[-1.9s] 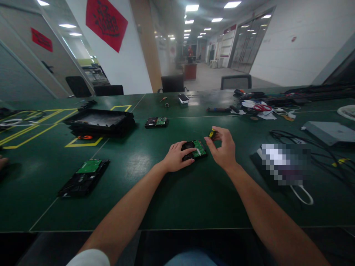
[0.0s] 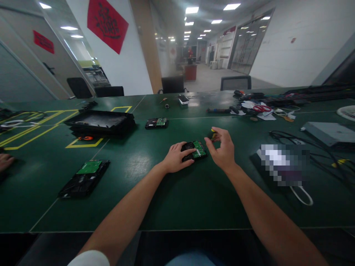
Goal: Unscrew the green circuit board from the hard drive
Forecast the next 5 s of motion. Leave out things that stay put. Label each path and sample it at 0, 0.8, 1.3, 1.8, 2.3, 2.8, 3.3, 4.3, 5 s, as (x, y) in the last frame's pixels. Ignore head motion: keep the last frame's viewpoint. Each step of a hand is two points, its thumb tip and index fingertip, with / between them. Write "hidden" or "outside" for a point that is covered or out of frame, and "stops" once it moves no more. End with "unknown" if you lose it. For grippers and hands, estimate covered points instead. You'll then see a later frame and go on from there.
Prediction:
right hand: (208, 139)/(212, 127) (206, 140)/(212, 127) (211, 134)/(213, 127) (222, 129)/(213, 129) (214, 133)/(210, 136) (214, 133)/(208, 136) (217, 132)/(210, 136) stops

